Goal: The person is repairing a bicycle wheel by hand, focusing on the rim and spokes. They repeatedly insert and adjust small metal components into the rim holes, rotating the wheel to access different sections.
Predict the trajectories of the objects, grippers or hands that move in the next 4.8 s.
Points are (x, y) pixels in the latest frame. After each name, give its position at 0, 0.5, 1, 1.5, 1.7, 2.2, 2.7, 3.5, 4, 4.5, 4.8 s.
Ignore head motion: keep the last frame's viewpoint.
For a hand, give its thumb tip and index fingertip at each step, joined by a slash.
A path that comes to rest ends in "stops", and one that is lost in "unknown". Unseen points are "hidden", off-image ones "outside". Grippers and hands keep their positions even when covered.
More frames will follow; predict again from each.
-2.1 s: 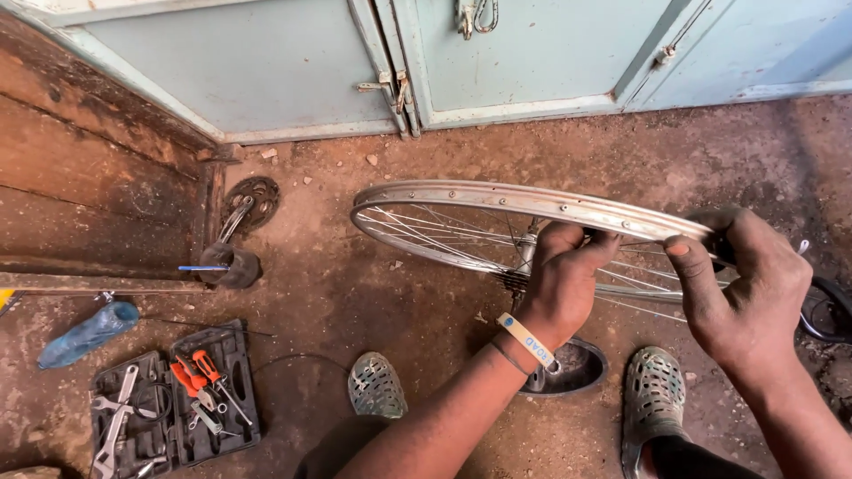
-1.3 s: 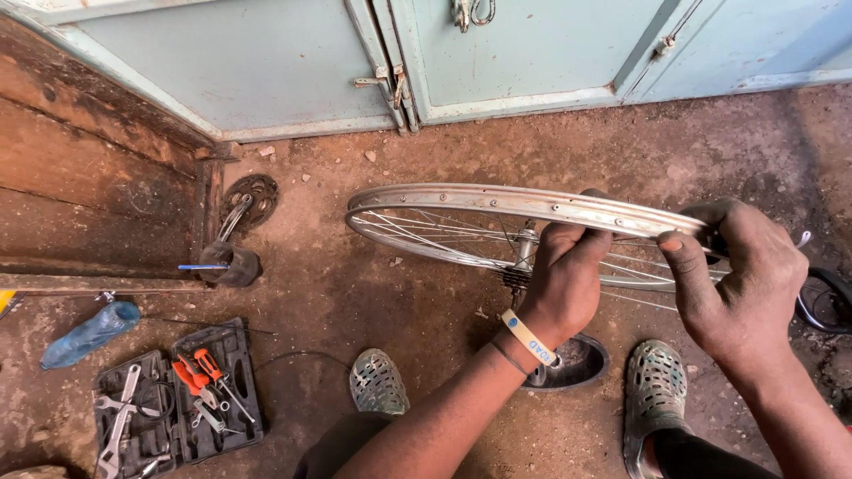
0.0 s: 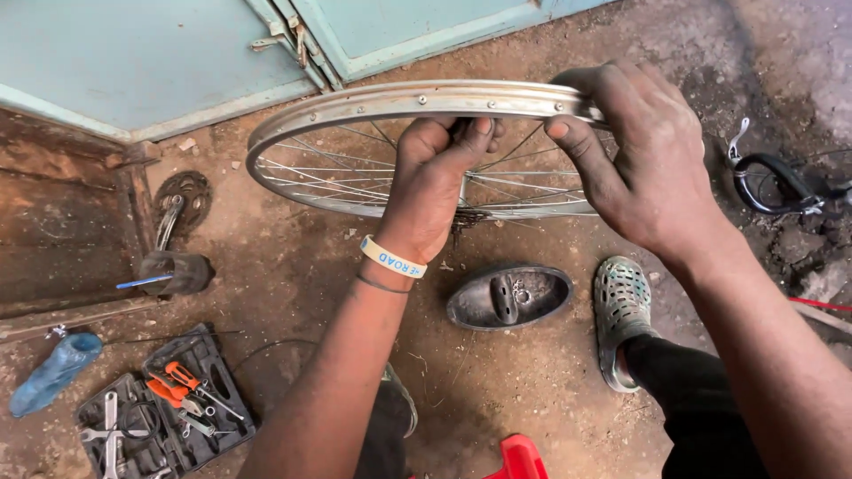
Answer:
silver spoked bicycle wheel: (459, 160) (469, 157) (457, 156) (421, 142) (412, 141) (409, 143) (412, 142) (415, 142) (438, 149) (448, 176) (446, 179)
left hand: (491, 127)/(501, 119) (472, 123)/(482, 125) (472, 112)/(484, 104) (382, 74)/(383, 60) (370, 76)/(371, 62) (375, 73)/(376, 61) (374, 76)/(384, 75) (399, 93)/(424, 84) (436, 119)/(457, 114) (460, 184)/(470, 161) (452, 184)/(455, 167)
right hand: (552, 128)/(561, 95) (536, 124)/(543, 85) (531, 122)/(535, 59) (608, 97)/(615, 98) (614, 78)/(646, 131) (622, 72)/(632, 111) (632, 68)/(626, 73) (611, 76)/(614, 96) (561, 130)/(572, 159) (532, 189)/(566, 219) (523, 193)/(533, 202)

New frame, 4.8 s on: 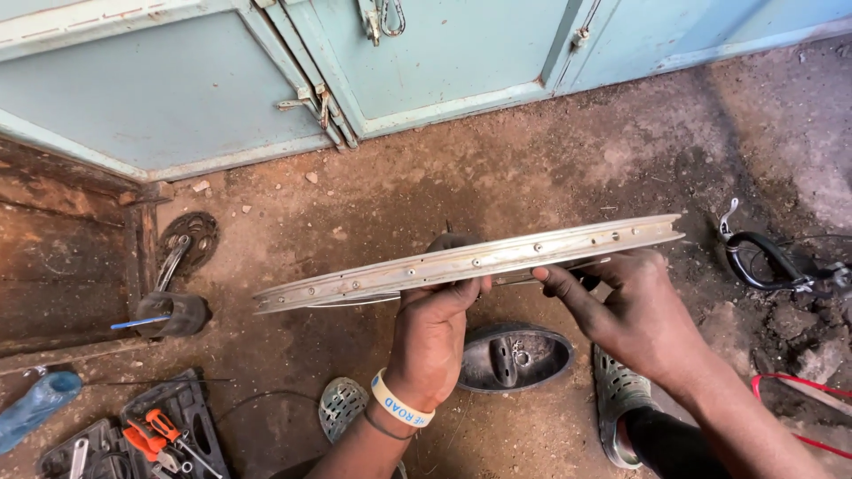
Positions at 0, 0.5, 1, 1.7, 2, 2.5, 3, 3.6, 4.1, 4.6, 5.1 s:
silver spoked bicycle wheel: (469, 262) (470, 251) (475, 250) (482, 248) (482, 252) (467, 237) (462, 231) (461, 250) (440, 228) (436, 232) (467, 314)
left hand: (476, 271)/(479, 255) (475, 258)/(494, 263) (494, 253)/(515, 257) (520, 266)/(508, 283) (525, 272)/(520, 281) (461, 239)/(487, 234) (431, 228)/(424, 231) (465, 268)/(479, 254) (428, 225)/(431, 245) (429, 239)/(425, 251) (487, 365)/(489, 345)
right hand: (541, 280)/(549, 287) (540, 266)/(545, 281) (545, 260)/(541, 273) (567, 241)/(562, 279) (569, 241)/(564, 268) (580, 227)/(568, 245) (570, 232)/(558, 239) (556, 266)/(562, 293) (608, 250)/(601, 218) (604, 266)/(621, 256) (697, 265)/(691, 266)

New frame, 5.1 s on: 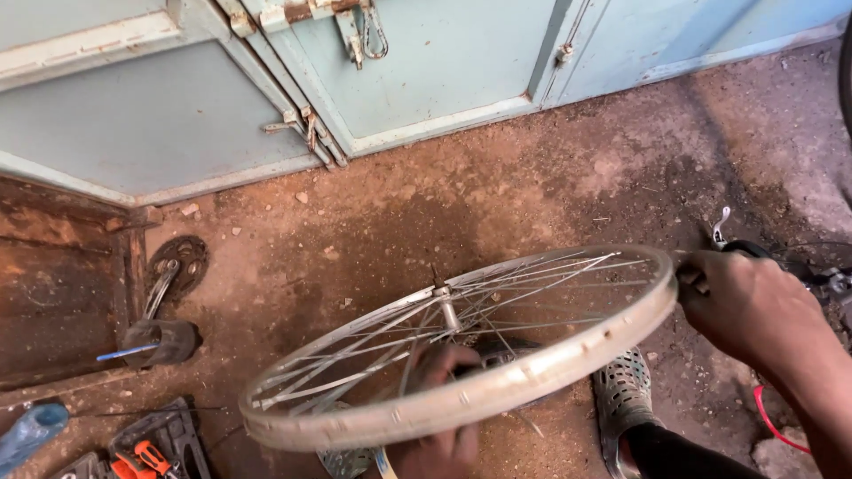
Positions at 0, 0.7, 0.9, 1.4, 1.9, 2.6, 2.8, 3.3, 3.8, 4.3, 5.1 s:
silver spoked bicycle wheel: (455, 339) (490, 359) (477, 348) (477, 351) (477, 352) (425, 302) (392, 256) (398, 238) (418, 244) (424, 250) (389, 268)
left hand: (475, 396)/(476, 375) (535, 442)/(531, 443) (516, 418)/(517, 436) (531, 421)/(519, 401) (509, 412)/(510, 419) (446, 332)/(426, 287) (394, 260)/(401, 270) (401, 246)/(408, 253) (421, 279)/(440, 257) (473, 281)/(494, 296) (456, 289)/(478, 291)
right hand: (687, 282)/(682, 282) (650, 303)/(684, 315) (614, 294)/(612, 312) (618, 337)/(614, 338) (591, 314)/(588, 335) (577, 286)/(582, 265) (513, 287)/(494, 293) (489, 263)/(497, 248) (488, 277)/(494, 260) (490, 287)/(499, 274) (483, 269)/(497, 276)

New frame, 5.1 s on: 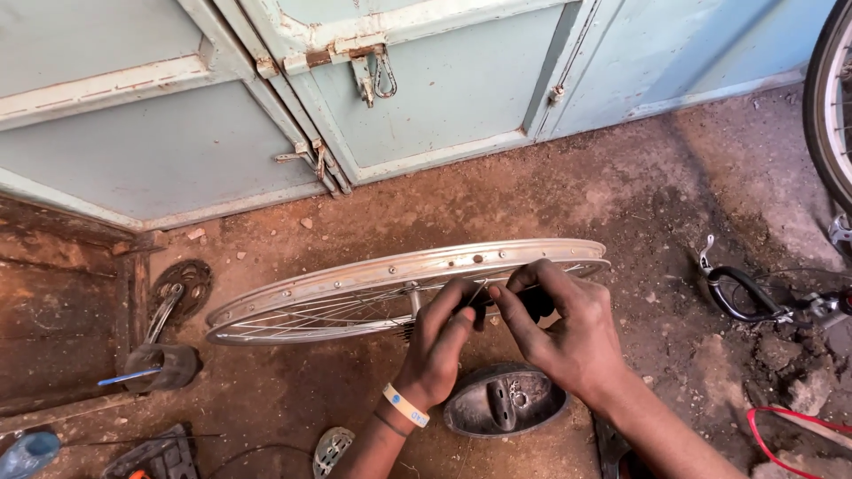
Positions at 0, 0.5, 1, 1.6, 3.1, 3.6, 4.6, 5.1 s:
silver spoked bicycle wheel: (410, 293) (408, 284) (403, 279) (416, 281) (429, 289) (453, 302) (458, 295) (457, 294)
small metal spoke nipple: hidden hidden hidden hidden (575, 247) (595, 271) hidden hidden
left hand: (472, 312)/(490, 313) (455, 293)/(474, 289) (470, 273)/(478, 279) (486, 292)/(498, 291) (500, 295)/(517, 303) (522, 303)/(545, 304) (530, 302)/(540, 297) (535, 306)/(541, 301)
right hand: (496, 294)/(509, 300) (512, 280)/(528, 307) (508, 424)/(516, 427) (516, 398)/(516, 381) (566, 241)/(580, 239) (585, 267)/(600, 273) (566, 280)/(561, 291) (573, 287)/(551, 282)

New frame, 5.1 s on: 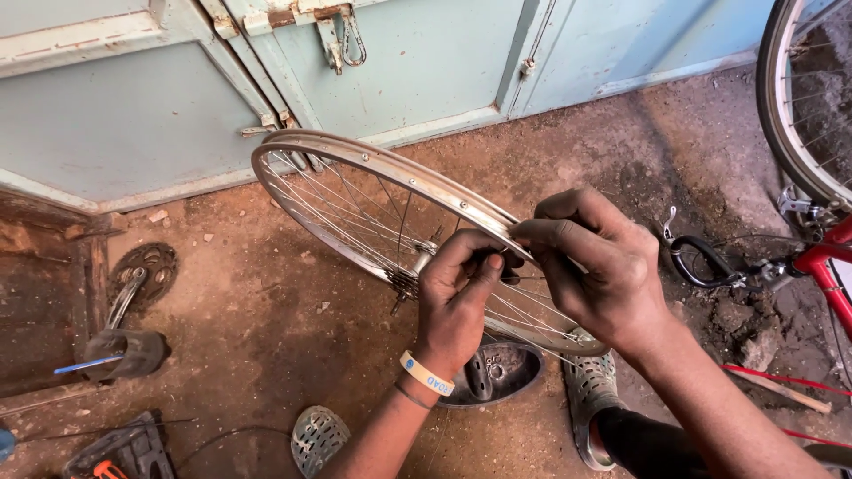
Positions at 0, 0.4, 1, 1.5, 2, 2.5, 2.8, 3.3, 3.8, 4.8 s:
silver spoked bicycle wheel: (426, 247) (416, 248) (412, 248) (407, 250) (401, 250) stops
left hand: (503, 257)/(508, 253) (489, 251)/(496, 250) (485, 251)/(491, 248) (481, 247)/(487, 244) (496, 246)/(497, 242) (495, 248)/(494, 242) (491, 244)/(486, 240) (490, 239)/(489, 238) stops
right hand: (538, 234)/(516, 230) (517, 239)/(498, 235) (508, 243)/(489, 236) (508, 245)/(492, 237) (520, 224)/(504, 223) (516, 231)/(497, 230) (507, 252)/(486, 221) (511, 236)/(491, 228) (522, 235)/(493, 228) (521, 239)/(492, 231)

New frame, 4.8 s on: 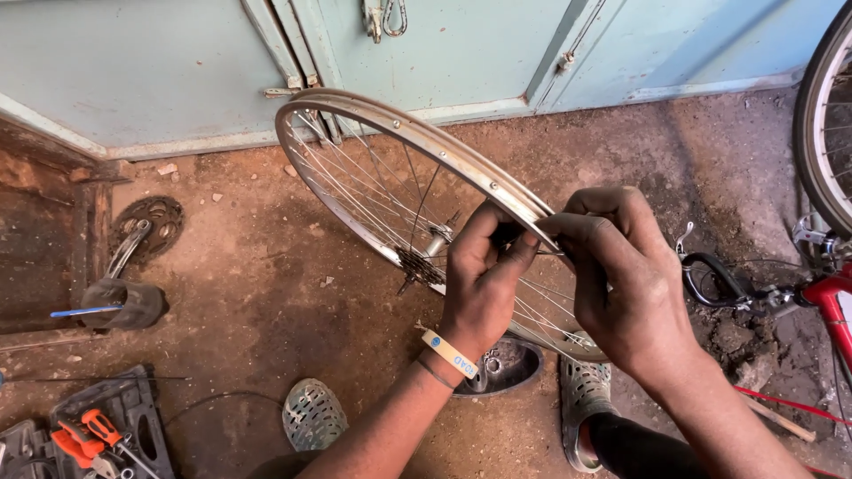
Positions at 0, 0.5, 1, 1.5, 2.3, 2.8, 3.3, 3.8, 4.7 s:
silver spoked bicycle wheel: (443, 226) (445, 227) (445, 224) (445, 228) (397, 216) (450, 239) (476, 235) (461, 239) (476, 245)
left hand: (534, 232)/(539, 224) (531, 226)/(541, 217) (526, 225)/(546, 221) (522, 236)/(529, 230) (393, 177)/(402, 168) (510, 239)/(526, 242) (529, 253)/(530, 246) (517, 256)/(517, 255) (537, 258)/(537, 260)
right hand: (575, 233)/(547, 222) (574, 232)/(557, 217) (574, 229)/(545, 218) (565, 231)/(553, 223) (543, 256)/(570, 235) (495, 364)/(503, 348) (502, 366)/(497, 361) (474, 370)/(492, 372) (474, 367)/(497, 376)

